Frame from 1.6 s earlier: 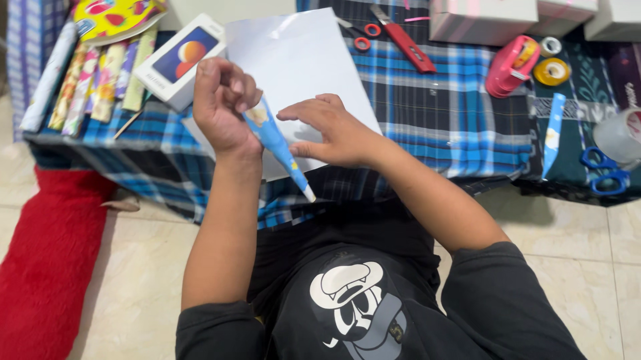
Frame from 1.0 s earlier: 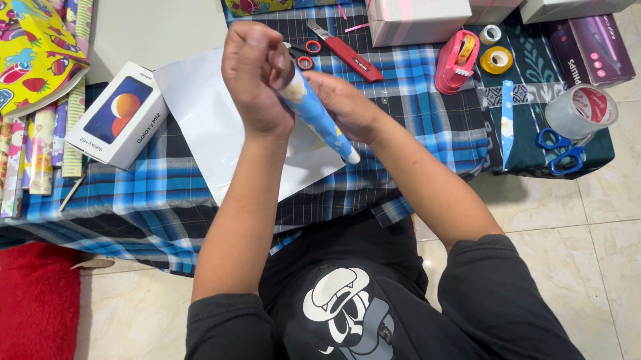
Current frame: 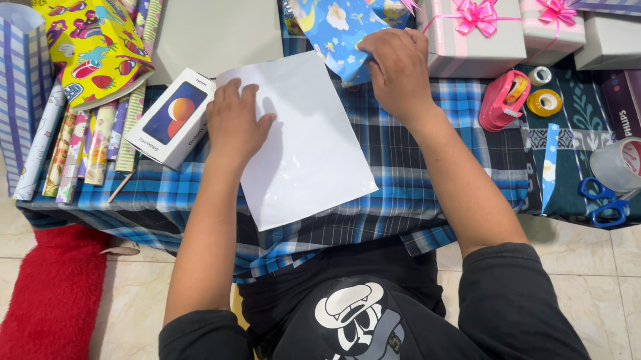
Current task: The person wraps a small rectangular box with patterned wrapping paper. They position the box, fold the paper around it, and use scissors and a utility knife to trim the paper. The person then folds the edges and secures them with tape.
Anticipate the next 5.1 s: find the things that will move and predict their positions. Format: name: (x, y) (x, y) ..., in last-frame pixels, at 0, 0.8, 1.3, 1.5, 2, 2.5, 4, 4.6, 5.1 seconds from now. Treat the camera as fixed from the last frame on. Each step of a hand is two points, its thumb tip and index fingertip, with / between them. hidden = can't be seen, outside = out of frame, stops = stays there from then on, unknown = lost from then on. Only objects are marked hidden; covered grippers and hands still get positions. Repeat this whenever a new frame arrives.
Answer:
white Galaxy phone box: (174, 117) (174, 117) (174, 117) (174, 117) (174, 117) (188, 99) (251, 121) (250, 108) (250, 108)
blue wrapping paper sheet with white back: (295, 138) (288, 124) (224, 101) (214, 103) (207, 67) outside (310, 119) (296, 114) (296, 114)
blue patterned wrapping paper offcut: (339, 32) outside outside outside outside outside outside outside outside
left hand: (271, 118)/(255, 89) (221, 44)/(218, 46) (138, 65)/(135, 71) (133, 76)/(132, 82) (114, 62)/(112, 58) (202, 136)/(165, 89) (250, 155)/(230, 107) (187, 2)/outside outside
right hand: (371, 61)/(362, 48) (335, 8)/outside outside outside (244, 30)/(249, 24) outside (319, 66)/(313, 52) (223, 18)/(229, 4) outside

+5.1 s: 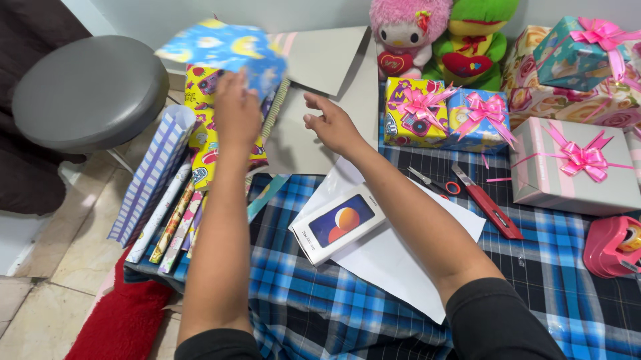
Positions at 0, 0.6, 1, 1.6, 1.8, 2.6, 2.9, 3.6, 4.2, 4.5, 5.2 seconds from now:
white Galaxy phone box: (339, 223) (339, 223) (329, 228) (340, 230) (325, 211) (331, 186) (322, 195) (346, 228) (356, 244) stops
blue wrapping paper sheet with white back: (386, 240) (386, 240) (384, 239) (324, 220) (311, 224) (320, 219) (331, 209) (347, 240) (351, 255) stops
blue patterned wrapping paper offcut: (225, 52) (228, 98) stops
left hand: (255, 91)/(242, 67) (313, 198)/(302, 179) (320, 192)/(311, 184) (264, 215)/(254, 214) (253, 230)/(242, 222) (294, 228)/(272, 204) (315, 231)/(292, 204) (334, 256)/(315, 224) (336, 272)/(326, 239) (334, 274)/(327, 254) (350, 268)/(324, 226)
right hand: (307, 119)/(306, 96) (376, 194)/(377, 173) (359, 251)/(344, 196) (368, 243)/(365, 187) (349, 231)/(356, 181) (338, 214)/(368, 170) (340, 213)/(359, 191) (365, 244)/(378, 235) (387, 259)/(383, 254) (391, 255)/(386, 254) (382, 256)/(383, 230)

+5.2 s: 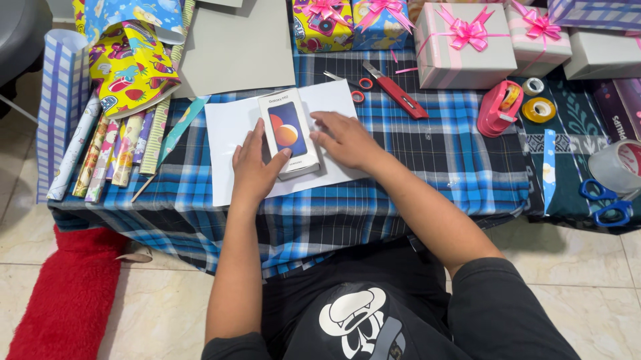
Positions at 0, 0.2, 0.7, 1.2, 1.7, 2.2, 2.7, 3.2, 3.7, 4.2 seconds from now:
white Galaxy phone box: (288, 133) (290, 132) (287, 130) (271, 135) (272, 139) (269, 134) (264, 136) (264, 136) hidden hidden
blue wrapping paper sheet with white back: (285, 142) (288, 143) (284, 141) (270, 146) (273, 146) (271, 142) (266, 140) (260, 135) (257, 126) (257, 122)
left hand: (288, 155)/(259, 122) (280, 153)/(253, 125) (291, 179)/(264, 135) (272, 183)/(240, 138) (261, 178)/(244, 137) (262, 174)/(241, 137) (249, 213)/(251, 186) (228, 192)/(230, 175) (220, 169)/(212, 183) (275, 143)/(266, 127)
right hand: (313, 136)/(314, 116) (323, 103)/(321, 81) (323, 103)/(318, 79) (334, 122)/(335, 105) (340, 132)/(331, 118) (335, 119)/(321, 117) (330, 124)/(322, 117) (320, 129)/(310, 121) (318, 122)/(322, 129) (313, 121)/(318, 131)

